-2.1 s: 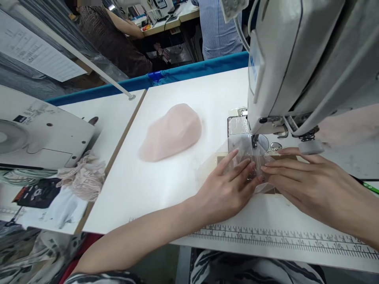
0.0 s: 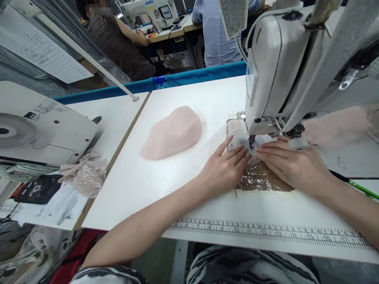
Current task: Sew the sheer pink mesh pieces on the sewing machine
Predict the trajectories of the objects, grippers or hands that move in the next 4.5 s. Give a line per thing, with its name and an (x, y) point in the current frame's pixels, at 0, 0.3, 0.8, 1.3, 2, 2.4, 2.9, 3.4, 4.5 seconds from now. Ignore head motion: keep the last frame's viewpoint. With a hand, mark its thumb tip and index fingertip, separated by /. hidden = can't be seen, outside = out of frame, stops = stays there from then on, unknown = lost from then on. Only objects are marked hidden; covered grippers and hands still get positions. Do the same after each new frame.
sheer pink mesh piece: (246, 148) (246, 146) (248, 147) (250, 163) (255, 165) (256, 165) (256, 164) (256, 165) (254, 159)
left hand: (244, 165)/(251, 156) (244, 164)/(252, 155) (252, 169)/(249, 148) (236, 157)/(248, 151) (242, 163)/(253, 157) (242, 166)/(254, 156) (243, 166)/(254, 157) (242, 166)/(255, 155) (244, 165)/(252, 156)
right hand: (267, 157)/(255, 156) (267, 155)/(252, 154) (269, 154)/(253, 151) (263, 168)/(250, 165) (267, 155)/(260, 143) (261, 156)/(256, 141) (263, 154)/(256, 139) (261, 165)/(258, 154) (267, 165)/(258, 169)

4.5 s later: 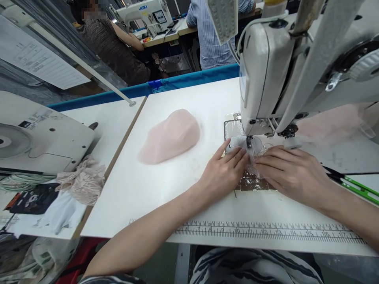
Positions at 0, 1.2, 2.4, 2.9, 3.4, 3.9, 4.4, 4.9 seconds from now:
sheer pink mesh piece: (252, 159) (250, 157) (246, 147) (259, 185) (252, 267) outside (162, 127) (178, 133)
left hand: (243, 166)/(250, 156) (250, 169)/(250, 155) (250, 160)/(246, 140) (245, 170)/(245, 174) outside (203, 232)/(206, 221) (132, 97)/(143, 104) (164, 113)/(166, 114)
right hand: (265, 164)/(257, 169) (264, 163)/(257, 163) (262, 158)/(254, 149) (277, 191)/(262, 178) (258, 184)/(243, 187) (238, 236)/(229, 240) (169, 120)/(166, 101) (193, 124)/(185, 113)

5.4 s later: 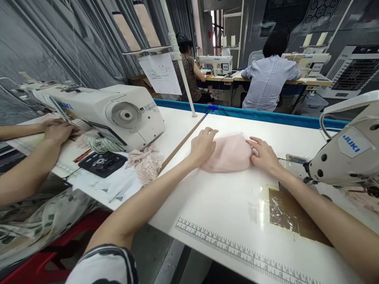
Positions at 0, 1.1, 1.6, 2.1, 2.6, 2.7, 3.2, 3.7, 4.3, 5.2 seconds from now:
sheer pink mesh piece: (229, 151) (254, 150) hidden hidden hidden hidden hidden hidden hidden hidden
sheer pink mesh piece: hidden hidden hidden outside (367, 278) (376, 283) outside (342, 267) (320, 248) (321, 238)
left hand: (215, 142)/(220, 134) (246, 177)/(263, 168) outside/(363, 261) (345, 238)/(350, 227) outside/(336, 253) outside/(333, 252) outside/(355, 273) (342, 225)/(342, 251) (333, 224)/(319, 224) (312, 209)/(312, 211)
right hand: (254, 155)/(245, 141) outside/(355, 206) outside/(366, 175) outside (365, 270)/outside (370, 258)/outside (367, 229)/outside (378, 254)/(372, 259) (335, 220)/(329, 226) (327, 215)/(323, 212)

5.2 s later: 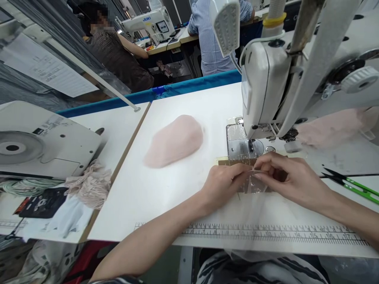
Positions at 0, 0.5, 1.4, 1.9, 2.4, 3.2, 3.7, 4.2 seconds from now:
sheer pink mesh piece: (253, 197) (251, 197) (253, 219) (254, 194) (256, 192) (260, 183) (262, 179) (262, 175)
left hand: (249, 172)/(251, 173) (252, 175)/(246, 176) (259, 188)/(256, 188) (250, 174)/(247, 162) (257, 186)/(255, 175) (257, 175)/(255, 160) (260, 175)/(257, 158) (259, 175)/(257, 157)
right hand: (258, 174)/(256, 172) (256, 176)/(253, 176) (277, 202)/(261, 206) (254, 167)/(255, 172) (258, 164)/(249, 159) (267, 164)/(261, 152) (269, 162)/(263, 151) (273, 162)/(262, 157)

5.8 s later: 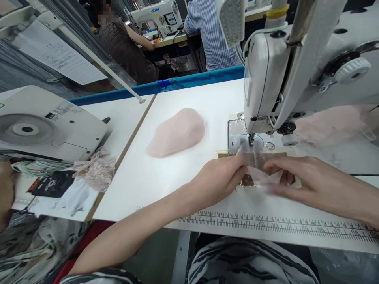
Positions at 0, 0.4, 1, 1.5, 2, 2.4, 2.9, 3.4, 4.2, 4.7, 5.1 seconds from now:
sheer pink mesh piece: (256, 167) (260, 160) (257, 171) (255, 168) (255, 162) (254, 155) (255, 152) (258, 147) (252, 158) (251, 151) (249, 148)
left hand: (243, 168)/(244, 175) (243, 160)/(253, 161) (253, 175)/(255, 175) (245, 179)/(257, 172) (243, 171)/(256, 161) (241, 159)/(253, 150) (244, 153)/(247, 154) (250, 149)/(249, 159) (246, 170)/(255, 163) (245, 159)/(253, 152) (243, 159)/(251, 154)

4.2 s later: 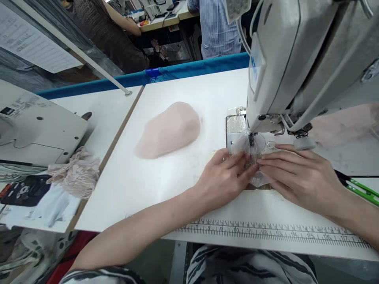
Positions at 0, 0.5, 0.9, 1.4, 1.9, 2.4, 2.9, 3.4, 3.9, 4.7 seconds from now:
sheer pink mesh piece: (253, 160) (252, 152) (250, 149) (250, 148) (249, 145) (249, 144) (249, 145) (250, 162) (256, 162) (256, 162)
left hand: (247, 173)/(257, 165) (246, 161)/(254, 153) (244, 161)/(252, 154) (244, 157)/(250, 151) (244, 152)/(251, 147) (244, 152)/(251, 147) (248, 162)/(238, 156) (248, 159)/(249, 154) (253, 166)/(254, 154) (254, 170)/(255, 152)
right hand: (267, 169)/(260, 171) (267, 157)/(258, 159) (266, 158)/(258, 157) (269, 155)/(258, 156) (267, 152)/(258, 149) (271, 150)/(257, 149) (275, 155)/(258, 153) (264, 171)/(258, 173) (273, 158)/(259, 149) (268, 154)/(257, 144)

